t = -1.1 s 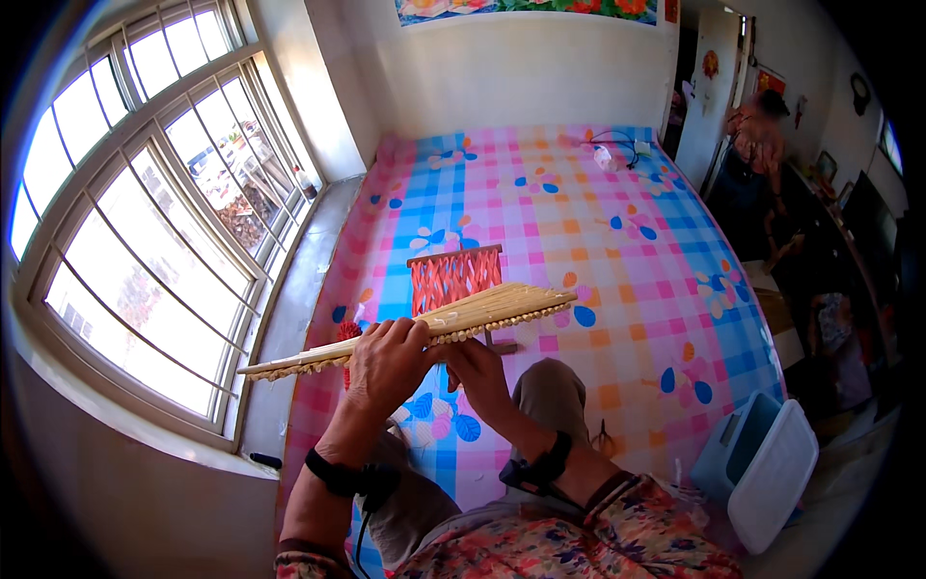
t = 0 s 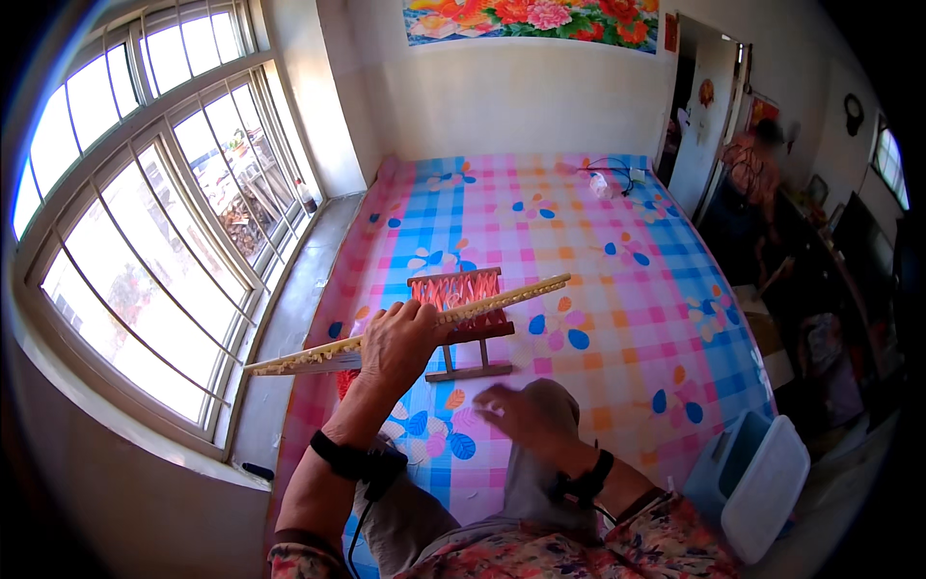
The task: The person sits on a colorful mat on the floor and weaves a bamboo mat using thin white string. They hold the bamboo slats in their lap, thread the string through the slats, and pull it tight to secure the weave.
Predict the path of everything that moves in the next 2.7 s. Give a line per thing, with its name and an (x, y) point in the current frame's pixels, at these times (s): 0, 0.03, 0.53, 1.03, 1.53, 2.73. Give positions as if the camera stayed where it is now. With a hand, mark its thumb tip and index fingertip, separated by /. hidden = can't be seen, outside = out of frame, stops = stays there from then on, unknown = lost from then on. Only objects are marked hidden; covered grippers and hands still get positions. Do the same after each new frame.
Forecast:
woven bamboo slat mat: (420, 324) (421, 324) (433, 343) (433, 344) (427, 327) (412, 317)
thin white string: hidden hidden (478, 381) (460, 404) (470, 373) (508, 358)
left hand: (442, 329)/(426, 325) (443, 331)/(425, 328) (462, 365)/(443, 357) (465, 374)/(450, 359) (455, 343)/(448, 328) (430, 319)/(427, 297)
right hand: (477, 420)/(475, 406) (478, 396)/(478, 382) (462, 368)/(464, 358) (459, 441)/(449, 430) (466, 385)/(469, 384) (563, 377)/(550, 389)

